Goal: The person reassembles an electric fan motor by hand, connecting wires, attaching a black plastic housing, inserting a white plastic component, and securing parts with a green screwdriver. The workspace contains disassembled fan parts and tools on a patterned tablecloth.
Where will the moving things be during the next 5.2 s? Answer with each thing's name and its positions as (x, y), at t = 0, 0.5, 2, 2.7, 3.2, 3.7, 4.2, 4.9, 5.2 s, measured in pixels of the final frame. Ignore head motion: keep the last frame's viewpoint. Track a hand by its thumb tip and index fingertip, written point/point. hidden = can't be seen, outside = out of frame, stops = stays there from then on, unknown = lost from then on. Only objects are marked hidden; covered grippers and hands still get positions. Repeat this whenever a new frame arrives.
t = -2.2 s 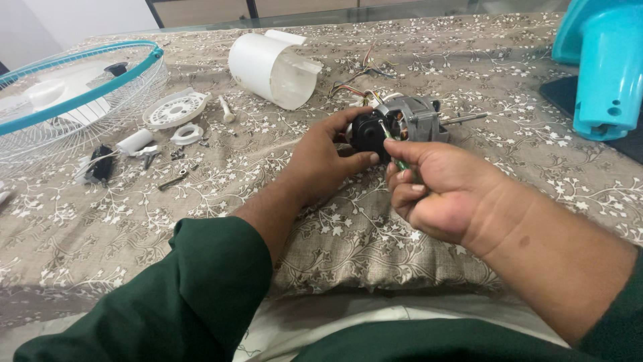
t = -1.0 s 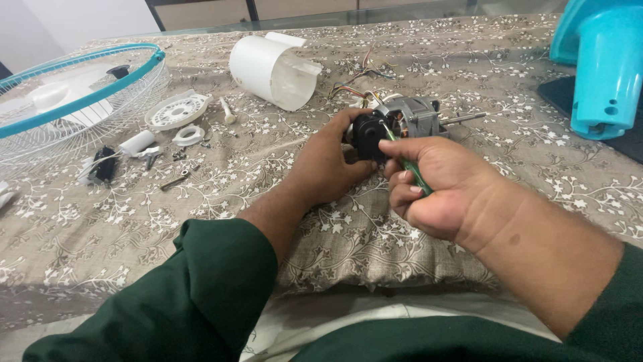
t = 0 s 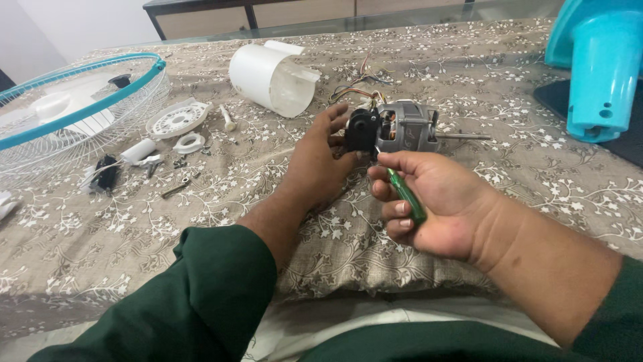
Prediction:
green screwdriver: (398, 185) (400, 189) (300, 175) (297, 194) (302, 181) (371, 152) (409, 163) (410, 155) (432, 139)
left hand: (363, 156)/(346, 102) (359, 152)/(349, 114) (163, 172)/(160, 165) (243, 139)/(248, 128) (257, 141)/(252, 145) (340, 161)/(335, 158) (344, 159)/(333, 148) (350, 153)/(346, 128) (361, 161)/(354, 142)
right hand: (386, 160)/(382, 176) (383, 162)/(381, 179) (288, 191)/(298, 184) (288, 208)/(304, 200) (289, 191)/(304, 194) (348, 166)/(364, 171) (386, 175)/(401, 183) (396, 164)/(400, 172) (412, 145)/(414, 155)

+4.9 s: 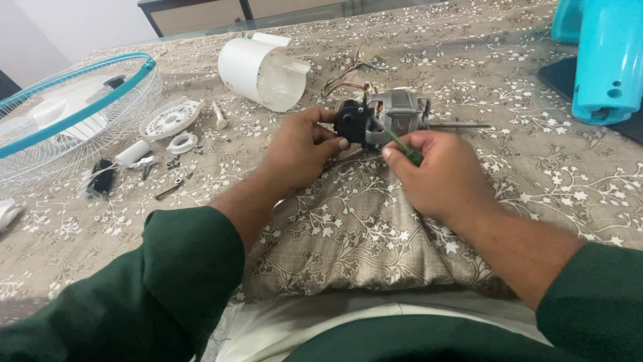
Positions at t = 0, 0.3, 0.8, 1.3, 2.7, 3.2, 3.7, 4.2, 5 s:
green screwdriver: (404, 147) (425, 129) (388, 176) (393, 176) (388, 180) (398, 189) (393, 171) (393, 177) (393, 169)
left hand: (343, 147)/(338, 122) (354, 155)/(347, 136) (354, 160)/(348, 133) (354, 160)/(348, 138) (354, 163)/(346, 140) (355, 165)/(345, 144) (359, 165)/(343, 141) (361, 164)/(347, 143) (361, 165)/(347, 148)
right hand: (389, 156)/(394, 165) (404, 136)/(408, 146) (386, 189)/(400, 177) (390, 183)/(398, 179) (377, 179)/(385, 182) (382, 179)/(388, 180) (387, 175)/(395, 169) (392, 180)/(398, 174) (392, 177)/(403, 175)

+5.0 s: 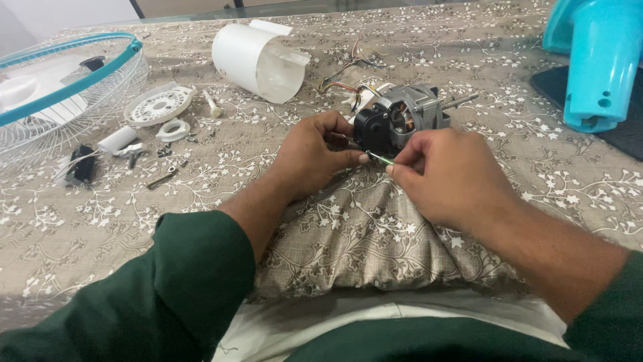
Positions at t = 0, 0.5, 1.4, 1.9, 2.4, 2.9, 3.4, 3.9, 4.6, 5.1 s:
green screwdriver: (397, 167) (408, 180) (420, 134) (419, 135) (421, 134) (419, 144) (423, 155) (419, 160) (403, 174) (397, 177)
left hand: (364, 161)/(350, 143) (364, 161)/(352, 139) (374, 154)/(370, 97) (373, 154)/(368, 98) (374, 152)/(370, 99) (374, 161)/(372, 99) (374, 162)/(372, 103) (366, 168)/(371, 99) (365, 167)/(370, 99) (365, 167)/(370, 104)
right hand: (396, 175)/(406, 173) (393, 164)/(391, 172) (420, 140)/(421, 131) (416, 138)/(418, 127) (421, 139)/(422, 129) (414, 134)/(413, 139) (408, 134)/(409, 148) (422, 146)/(400, 157) (388, 175)/(403, 161) (387, 168)/(394, 186)

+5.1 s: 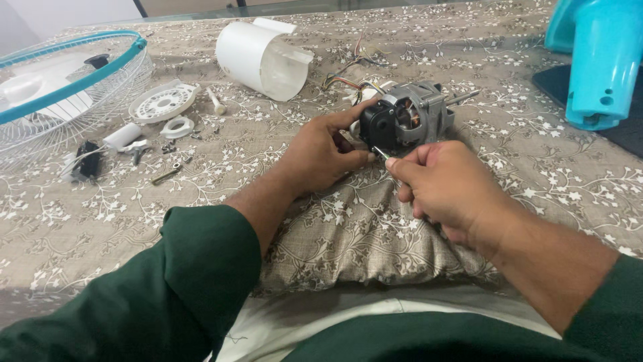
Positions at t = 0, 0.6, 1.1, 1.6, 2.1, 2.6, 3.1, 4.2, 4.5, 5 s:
green screwdriver: (401, 173) (409, 175) (385, 162) (225, 126) (153, 159) (155, 158) (158, 156) stops
grey fan motor with black housing and wires: (406, 115) (405, 115) (401, 117) (401, 117) (401, 117) (401, 117) (401, 117) (411, 124) (414, 128) (425, 131)
left hand: (368, 163)/(374, 100) (366, 165)/(371, 99) (343, 154)/(368, 110) (216, 152)/(214, 160) (145, 170)/(139, 165) (145, 169)/(141, 161) (148, 162)/(135, 157) (397, 168)/(380, 98) (397, 171)/(388, 100) (390, 170)/(405, 107)
right hand: (391, 164)/(397, 182) (400, 155)/(395, 170) (388, 175)/(395, 156) (383, 154)/(392, 125) (477, 136)/(506, 111) (487, 137)/(510, 112) (483, 132)/(505, 110) (467, 97)/(482, 88) (488, 87)/(474, 107) (483, 82)/(470, 100)

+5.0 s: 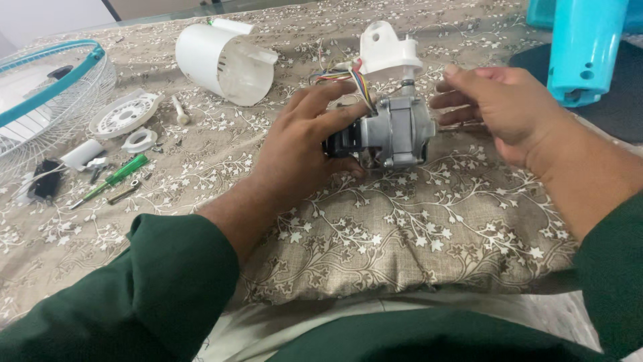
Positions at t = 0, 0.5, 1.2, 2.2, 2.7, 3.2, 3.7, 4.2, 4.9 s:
grey fan motor with black housing and wires: (388, 133) (387, 134) (390, 139) (381, 121) (376, 114) (374, 113) (370, 118) (370, 117) (377, 115)
left hand: (361, 173)/(370, 106) (362, 175)/(369, 114) (362, 179)/(374, 110) (369, 164)/(350, 98) (324, 67)/(340, 98) (329, 15)/(348, 52) (273, 66)/(279, 77) (316, 100)/(308, 102) (320, 100)/(309, 95)
right hand: (452, 72)/(441, 92) (405, 58)/(431, 34) (386, 89)/(388, 37) (422, 97)/(431, 87) (393, 148)/(422, 97) (384, 153)/(420, 105) (386, 169)/(420, 109) (397, 132)/(426, 83) (379, 63)/(388, 77)

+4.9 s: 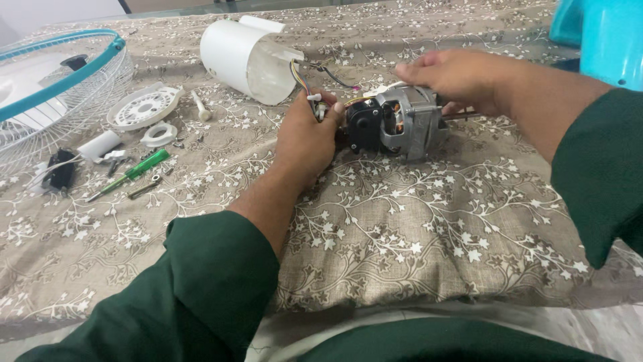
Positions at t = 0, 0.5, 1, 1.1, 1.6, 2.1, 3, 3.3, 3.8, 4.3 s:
grey fan motor with black housing and wires: (397, 123) (407, 127) (405, 132) (405, 132) (403, 132) (390, 124) (390, 139) (393, 145) (402, 132) (401, 131)
left hand: (339, 105)/(328, 100) (346, 101)/(338, 101) (347, 101)/(337, 98) (346, 101)/(336, 98) (345, 104)/(336, 101) (335, 99)/(326, 99) (341, 94)/(336, 95) (373, 128)/(350, 99) (372, 138)/(330, 86) (374, 130)/(333, 87)
right hand: (399, 72)/(405, 85) (399, 76)/(391, 75) (424, 69)/(403, 66) (415, 64)/(392, 65) (401, 72)/(398, 80) (403, 181)/(382, 79) (389, 190)/(394, 105) (385, 195)/(399, 109) (382, 164)/(437, 78) (388, 168)/(440, 111)

